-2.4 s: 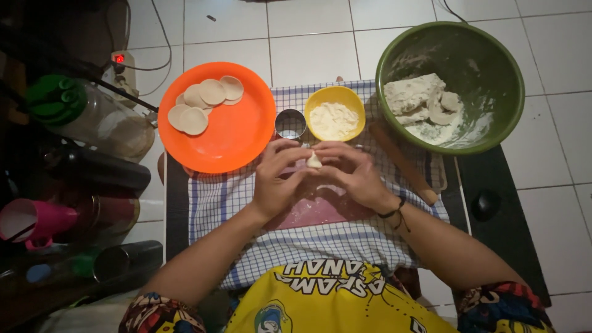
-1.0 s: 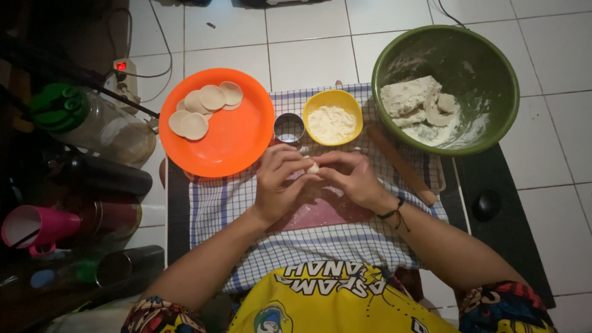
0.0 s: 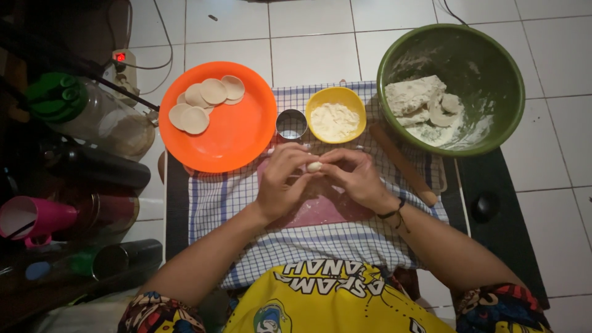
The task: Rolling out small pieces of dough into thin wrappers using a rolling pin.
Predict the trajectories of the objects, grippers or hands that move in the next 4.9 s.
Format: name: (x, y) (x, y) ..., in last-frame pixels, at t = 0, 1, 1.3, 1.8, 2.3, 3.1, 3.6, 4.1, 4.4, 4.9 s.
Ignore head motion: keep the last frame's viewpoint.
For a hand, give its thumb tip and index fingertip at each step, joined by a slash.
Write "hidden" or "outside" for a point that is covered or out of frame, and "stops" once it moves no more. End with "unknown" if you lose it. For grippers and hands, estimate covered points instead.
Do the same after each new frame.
left hand: (320, 172)/(318, 157) (323, 176)/(315, 156) (322, 175)/(316, 155) (323, 176)/(311, 155) (325, 178)/(318, 160) (328, 189)/(330, 169) (314, 169)/(312, 149) (304, 159)/(310, 159) stops
right hand: (316, 170)/(315, 163) (318, 171)/(317, 165) (315, 172)/(312, 162) (317, 168)/(312, 161) (317, 172)/(318, 165) (313, 184)/(305, 173) (323, 167)/(311, 164) (312, 184)/(304, 170) (315, 183)/(308, 171) (314, 175)/(304, 166)

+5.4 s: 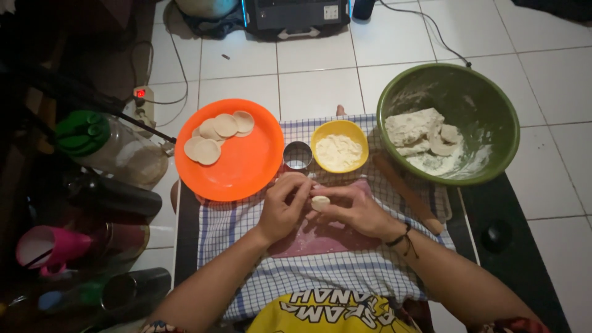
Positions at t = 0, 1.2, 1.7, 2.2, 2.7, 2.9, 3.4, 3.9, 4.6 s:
small piece of white dough: (320, 202) (318, 200) (317, 195) stops
left hand: (309, 184)/(314, 187) (318, 189)/(311, 205) (324, 197)/(312, 211) (303, 182)/(308, 209) (320, 191)/(318, 184) (319, 195)/(319, 186) (316, 190)/(316, 184) (318, 192)/(317, 191) (314, 194)/(316, 206)
right hand: (315, 210)/(307, 193) (320, 202)/(314, 177) (321, 199)/(317, 188) (320, 202)/(320, 168) (319, 204)/(321, 182) (322, 198)/(322, 183) (322, 199)/(320, 185) (316, 204)/(314, 181) (323, 197)/(316, 184)

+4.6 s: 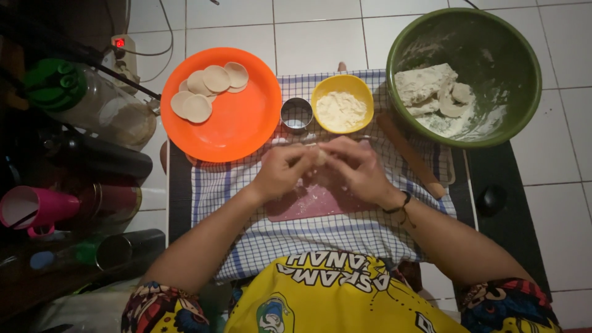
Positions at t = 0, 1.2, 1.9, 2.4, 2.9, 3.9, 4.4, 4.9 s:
left hand: (315, 156)/(317, 169) (322, 165)/(317, 146) (322, 165)/(319, 145) (319, 159)/(315, 148) (319, 153)/(316, 147) (312, 148)/(318, 142) (310, 144)/(316, 139) (310, 148)/(314, 147)
right hand: (324, 160)/(317, 146) (319, 162)/(319, 145) (321, 157)/(319, 148) (313, 167)/(313, 147) (320, 156)/(318, 140) (323, 152)/(322, 139) (322, 152)/(322, 139) (320, 157)/(322, 139)

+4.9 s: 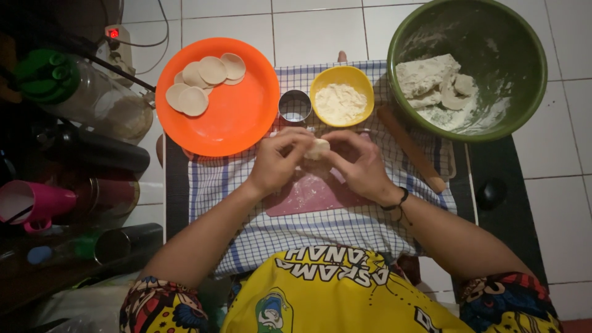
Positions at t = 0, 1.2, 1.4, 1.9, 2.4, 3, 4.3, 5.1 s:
left hand: (311, 145)/(315, 144) (321, 160)/(318, 147) stops

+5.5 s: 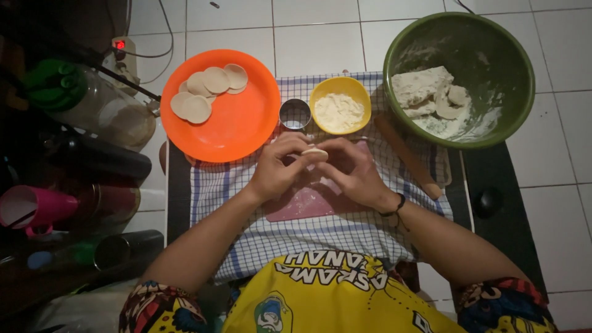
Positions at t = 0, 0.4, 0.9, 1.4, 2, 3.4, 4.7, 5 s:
left hand: (320, 158)/(317, 156) (323, 163)/(319, 152) (321, 157)/(317, 151) (317, 155)/(316, 153) (310, 149)/(312, 147) (322, 164)/(318, 156) (316, 155)/(317, 148) (318, 160)/(315, 160)
right hand: (317, 165)/(315, 146) (319, 162)/(319, 152) (321, 159)/(322, 146) (316, 165)/(314, 145) (316, 165)/(318, 139) (314, 172)/(314, 142) (318, 166)/(320, 165) (314, 170)/(317, 171)

